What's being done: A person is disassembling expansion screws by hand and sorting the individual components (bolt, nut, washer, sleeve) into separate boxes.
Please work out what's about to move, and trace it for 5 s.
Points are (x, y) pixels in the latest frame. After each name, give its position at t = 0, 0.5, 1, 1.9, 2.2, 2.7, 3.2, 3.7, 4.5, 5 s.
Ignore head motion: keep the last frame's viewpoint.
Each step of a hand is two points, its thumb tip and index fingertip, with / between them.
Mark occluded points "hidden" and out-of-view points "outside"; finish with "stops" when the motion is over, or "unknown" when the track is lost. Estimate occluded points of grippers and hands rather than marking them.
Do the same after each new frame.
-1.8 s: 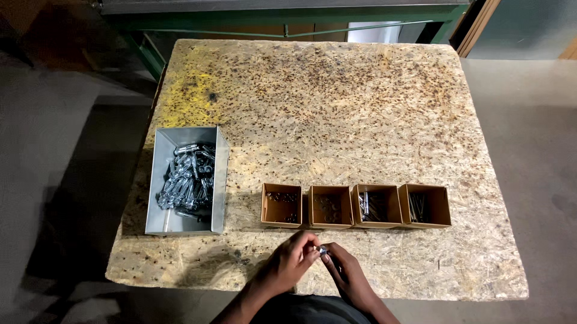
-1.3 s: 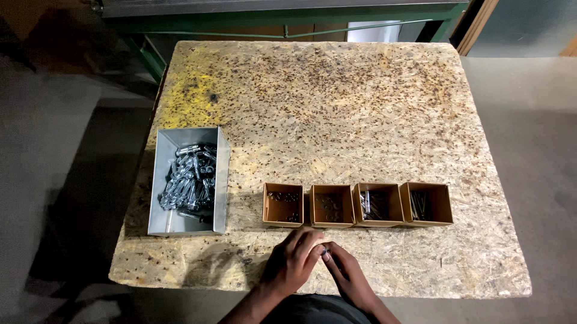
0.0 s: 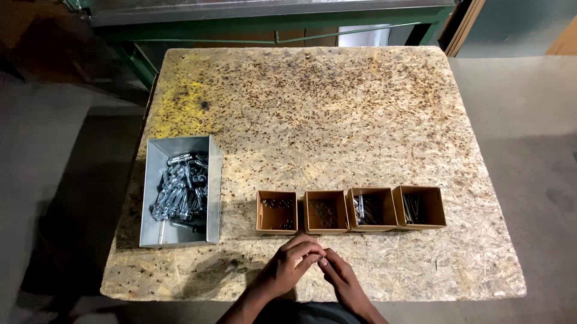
steel expansion bolt: (322, 257) (325, 256) (342, 259) (364, 268) (369, 273) (426, 219) hidden hidden hidden hidden
steel expansion bolt: hidden hidden hidden hidden hidden hidden hidden (198, 203) (259, 228) (321, 264)
metal expansion sleeve: hidden hidden hidden (364, 243) (364, 203) hidden hidden hidden hidden hidden
flat metal washer: hidden (323, 255) (340, 247) hidden hidden hidden hidden hidden hidden hidden
left hand: (317, 254)/(323, 256) (308, 236)/(314, 223) (338, 254)/(345, 243) (359, 239)/(362, 236) (366, 213)/(366, 198) (329, 243)/(327, 236) (256, 227)/(255, 212) (200, 213)/(196, 196) (239, 226)/(243, 219) (322, 266)/(315, 261)
right hand: (321, 259)/(314, 264) (324, 256)/(316, 262) (340, 259)/(336, 267) (369, 273)/(356, 272) (372, 277)/(360, 277) (423, 231)/(424, 224) (395, 228)/(397, 214) (352, 256)/(350, 242) (310, 271)/(301, 256) (320, 271)/(317, 269)

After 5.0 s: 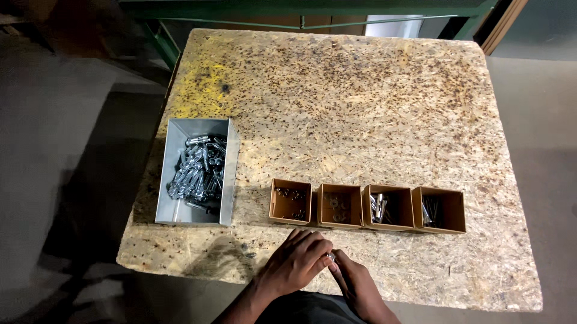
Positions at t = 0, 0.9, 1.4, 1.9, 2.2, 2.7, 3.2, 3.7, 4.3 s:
left hand: (332, 260)/(326, 254) (333, 260)/(332, 243) (337, 259)/(334, 244) (327, 247)/(332, 240) (328, 249)/(327, 243) (322, 253)/(338, 241) (330, 252)/(325, 253) (327, 252)/(333, 249) (312, 226)/(310, 226)
right hand: (329, 265)/(326, 262) (336, 257)/(332, 255) (335, 256)/(332, 258) (334, 255)/(327, 254) (335, 254)/(331, 256) (331, 259)/(325, 249) (326, 260)/(321, 260) (330, 259)/(322, 258) (330, 258)/(319, 255)

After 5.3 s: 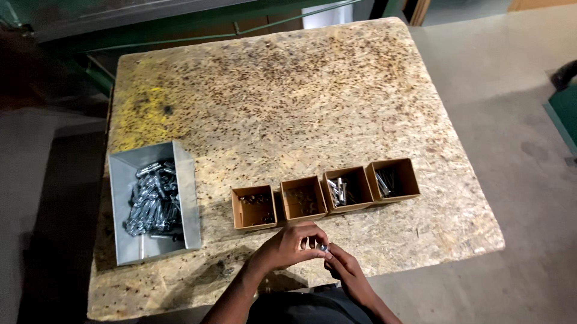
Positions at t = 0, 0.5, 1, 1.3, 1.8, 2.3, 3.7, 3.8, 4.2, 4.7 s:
steel expansion bolt: (325, 250) (334, 249) (343, 253) (355, 254) (359, 243) (392, 175) hidden hidden hidden hidden
steel expansion bolt: hidden hidden hidden hidden hidden hidden (171, 197) (166, 197) (243, 233) (308, 250)
metal expansion sleeve: hidden hidden (343, 251) (347, 209) hidden hidden hidden hidden hidden hidden
flat metal washer: (324, 248) (306, 202) hidden hidden hidden hidden hidden hidden hidden hidden
left hand: (327, 257)/(327, 248) (313, 219)/(311, 209) (339, 250)/(344, 244) (342, 208)/(344, 203) (332, 213)/(335, 203) (320, 244)/(325, 241) (172, 202)/(173, 193) (170, 199)/(169, 195) (234, 231)/(237, 228) (306, 249)/(299, 246)
right hand: (327, 253)/(319, 258) (333, 252)/(321, 253) (339, 260)/(333, 252) (349, 261)/(340, 257) (358, 251)/(349, 243) (398, 189)/(402, 174) (300, 268)/(294, 262) (299, 270)/(293, 262) (296, 261)/(292, 234) (306, 258)/(300, 257)

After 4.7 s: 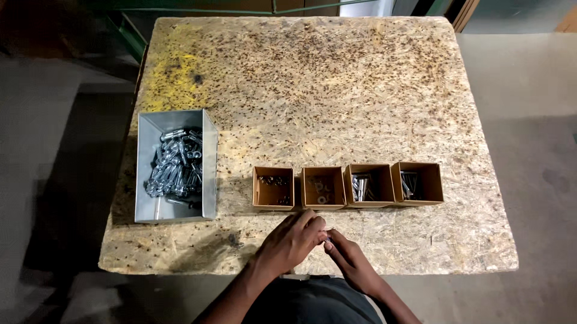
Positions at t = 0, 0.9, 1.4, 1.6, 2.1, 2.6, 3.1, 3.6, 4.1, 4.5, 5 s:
steel expansion bolt: (326, 238) (331, 236) (333, 234) (333, 237) (332, 240) (331, 241) (328, 238) (325, 236) (325, 241) (344, 241) (355, 242)
flat metal washer: hidden hidden hidden hidden hidden hidden hidden (324, 235) (324, 239) (333, 218) hidden
left hand: (324, 237)/(318, 233) (335, 242)/(331, 230) (333, 242)/(327, 223) (333, 241)/(331, 232) (329, 239)/(330, 235) (329, 243)/(335, 234) (322, 242)/(330, 239) (316, 228)/(314, 226) (324, 249)/(334, 224) (336, 230)/(339, 216) (353, 241)/(356, 235)
right hand: (324, 245)/(316, 244) (332, 241)/(322, 237) (333, 241)/(325, 242) (334, 242)/(326, 244) (334, 240)/(328, 251) (334, 239)/(328, 248) (328, 242)/(320, 242) (327, 241)/(318, 238) (330, 242)/(320, 240) (351, 241)/(335, 244) (366, 241)/(352, 253)

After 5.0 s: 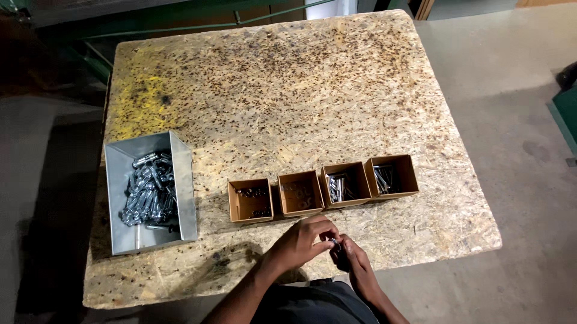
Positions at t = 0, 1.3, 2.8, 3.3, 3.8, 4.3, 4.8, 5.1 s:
steel expansion bolt: hidden hidden (156, 213) (149, 214) (260, 231) (271, 234) (282, 236) (281, 237)
left hand: (333, 243)/(336, 237) (255, 221)/(256, 211) (165, 214)/(154, 209) (157, 215)/(148, 212) (253, 234)/(253, 224) (283, 236)/(278, 234) (276, 238)/(274, 239) (275, 240)/(278, 231)
right hand: (346, 241)/(336, 254) (391, 194)/(402, 179) unknown

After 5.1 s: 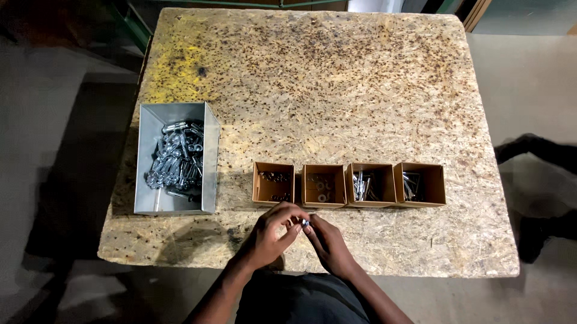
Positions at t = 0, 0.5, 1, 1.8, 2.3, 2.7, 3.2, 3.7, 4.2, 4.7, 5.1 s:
steel expansion bolt: (306, 223) hidden hidden (312, 227) (317, 222) (328, 229) (334, 232) (346, 231) (357, 231) (359, 228) (423, 186)
metal expansion sleeve: hidden hidden hidden hidden hidden hidden hidden (343, 226) (364, 200) hidden hidden
left hand: (300, 225)/(305, 217) (305, 215)/(299, 223) (306, 223)/(315, 221) (309, 210)/(300, 223) (298, 197)/(295, 183) (328, 236)/(333, 223) (328, 210)/(336, 188) (345, 233)/(348, 224) (361, 197)/(362, 192) (340, 200)/(347, 190) (310, 212)/(317, 207)
right hand: (303, 228)/(301, 226) (302, 230)/(299, 228) (310, 227)/(303, 225) (308, 230)/(302, 228) (318, 226)/(308, 224) (328, 231)/(319, 225) (337, 232)/(323, 234) (351, 233)/(341, 237) (360, 243)/(352, 253) (366, 239)/(355, 245) (424, 202)/(420, 199)

